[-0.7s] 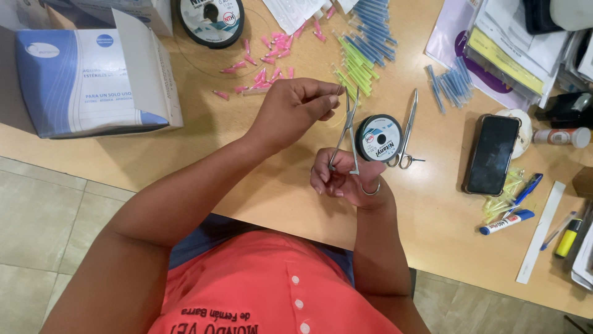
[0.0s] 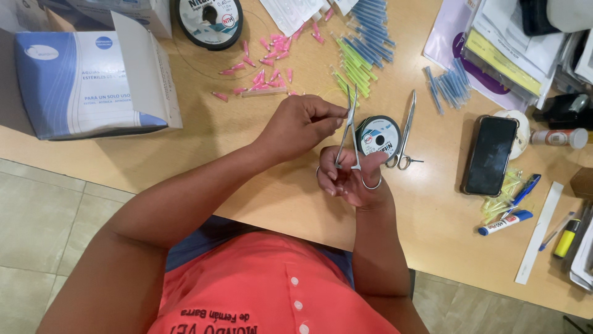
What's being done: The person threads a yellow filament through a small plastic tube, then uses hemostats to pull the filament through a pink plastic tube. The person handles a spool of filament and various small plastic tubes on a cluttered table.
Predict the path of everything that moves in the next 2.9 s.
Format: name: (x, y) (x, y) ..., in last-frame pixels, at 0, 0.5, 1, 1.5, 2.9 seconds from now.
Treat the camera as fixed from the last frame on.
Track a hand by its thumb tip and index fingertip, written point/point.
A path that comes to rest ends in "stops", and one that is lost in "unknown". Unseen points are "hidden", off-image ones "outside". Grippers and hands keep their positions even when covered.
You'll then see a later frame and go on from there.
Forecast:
right hand: (391, 156)/(332, 177) (382, 152)/(340, 177) (379, 155)/(340, 180) (385, 155)/(342, 184) (391, 159)/(349, 186)

